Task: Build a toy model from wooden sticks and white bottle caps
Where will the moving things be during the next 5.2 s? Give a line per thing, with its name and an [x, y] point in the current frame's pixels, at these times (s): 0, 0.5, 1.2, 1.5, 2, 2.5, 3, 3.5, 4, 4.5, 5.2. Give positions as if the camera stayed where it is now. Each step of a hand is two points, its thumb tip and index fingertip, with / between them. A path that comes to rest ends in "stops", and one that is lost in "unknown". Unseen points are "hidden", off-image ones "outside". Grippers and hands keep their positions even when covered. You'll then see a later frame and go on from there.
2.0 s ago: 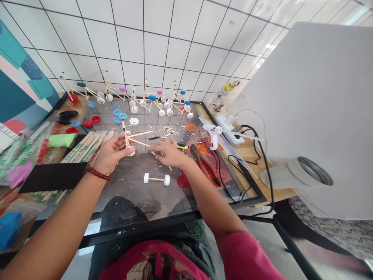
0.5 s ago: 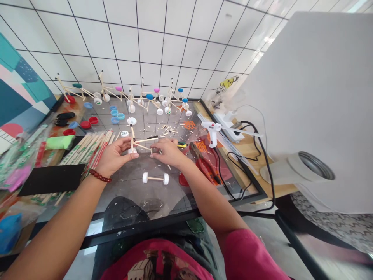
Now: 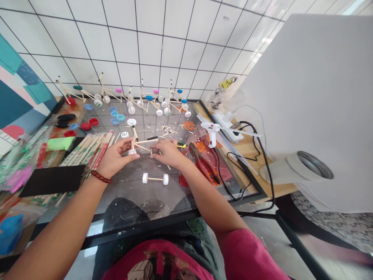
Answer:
wooden stick frame with white cap wheel: [136, 144] [136, 144] [136, 144] [136, 143] [118, 140] [119, 144] [121, 149] [133, 150] [138, 150] [136, 148] [130, 150]
left hand: [144, 156]/[137, 141] [144, 156]/[137, 141] [143, 156]/[136, 141] [143, 156]/[135, 141] [131, 145]/[121, 136] unknown
right hand: [151, 156]/[150, 151] [151, 156]/[150, 150] [151, 156]/[149, 150] [150, 156]/[149, 150] [186, 158]/[188, 155] [198, 165]/[201, 166] [154, 150]/[149, 145] [149, 154]/[145, 153] [149, 157]/[148, 155] [150, 148]/[148, 150] [151, 146]/[148, 148]

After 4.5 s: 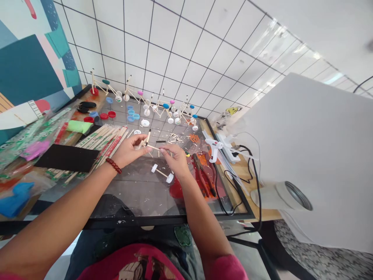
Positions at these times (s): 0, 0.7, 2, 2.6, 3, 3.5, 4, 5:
wooden stick frame with white cap wheel: [149, 145] [143, 146] [136, 145] [137, 149] [139, 151] [139, 153] [138, 150] [135, 143]
red-handled pliers: [199, 173] [199, 173] [200, 173] [170, 158] [168, 158] [169, 156] [170, 151] [166, 144]
left hand: [153, 149]/[149, 140] [154, 148]/[147, 147] [146, 138]/[141, 142] [150, 143]/[144, 147] [152, 147]/[144, 150] [153, 149]/[144, 152] [154, 147]/[145, 151] [149, 141]/[143, 145]
right hand: [161, 149]/[158, 150] [161, 148]/[158, 148] [199, 168]/[196, 168] [174, 174]/[167, 163] [173, 174]/[166, 165] [172, 173]/[168, 169] [170, 168]/[170, 158] [165, 159]/[166, 154]

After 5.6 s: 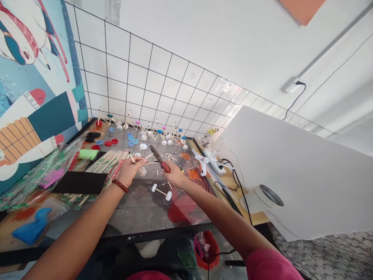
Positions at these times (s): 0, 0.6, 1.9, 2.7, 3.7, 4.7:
wooden stick frame with white cap wheel: [139, 163] [139, 163] [143, 167] [148, 166] [149, 166] [153, 169]
red-handled pliers: [161, 162] [162, 155] [194, 188] [196, 189] stops
left hand: [151, 159]/[146, 162] [149, 157]/[144, 161] [152, 163]/[147, 168] [157, 169]/[153, 168] [156, 167]/[155, 168] [156, 170]/[152, 172]
right hand: [162, 174]/[160, 169] [163, 167]/[161, 160] [194, 196]/[199, 191] [161, 165]/[159, 167] [166, 161]/[165, 164] [173, 167]/[169, 166]

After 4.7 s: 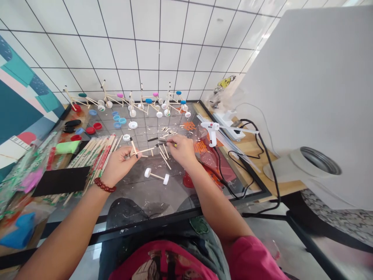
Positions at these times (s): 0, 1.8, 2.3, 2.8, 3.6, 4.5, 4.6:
wooden stick frame with white cap wheel: [139, 153] [124, 141] [126, 142] [126, 141] [129, 141] stops
white hot glue gun: [212, 130] [211, 129] [220, 125] [215, 129] [173, 144] [177, 140] [177, 140]
left hand: [142, 154]/[140, 156] [134, 148]/[126, 135] [135, 148]/[130, 140] [136, 149]/[130, 142] [138, 150]/[133, 139] [136, 146]/[136, 143] [136, 146]/[135, 143]
right hand: [168, 144]/[164, 144] [204, 134]/[211, 130] [215, 127]/[212, 127] [212, 135]/[210, 130] [175, 149]/[174, 147] [180, 146]/[178, 149] [180, 146]/[178, 149]

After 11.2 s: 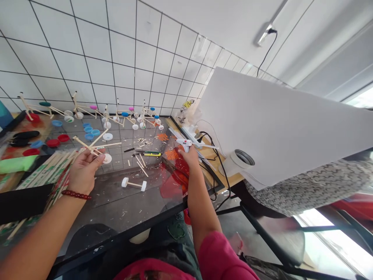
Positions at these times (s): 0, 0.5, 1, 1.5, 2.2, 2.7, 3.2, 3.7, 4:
wooden stick frame with white cap wheel: [94, 148] [94, 149] [94, 147] [96, 148] [95, 148] [94, 148] [95, 147] [99, 149] [104, 150]
thin wooden stick: [142, 160] [142, 160] [142, 158] hidden hidden hidden hidden [141, 142] [140, 152]
left hand: [109, 155]/[99, 153] [109, 156]/[100, 151] [109, 156]/[98, 154] [109, 155]/[100, 150] [109, 154]/[99, 151] [108, 154]/[98, 152] [107, 154]/[100, 151] [110, 156]/[104, 150] [114, 158]/[108, 151]

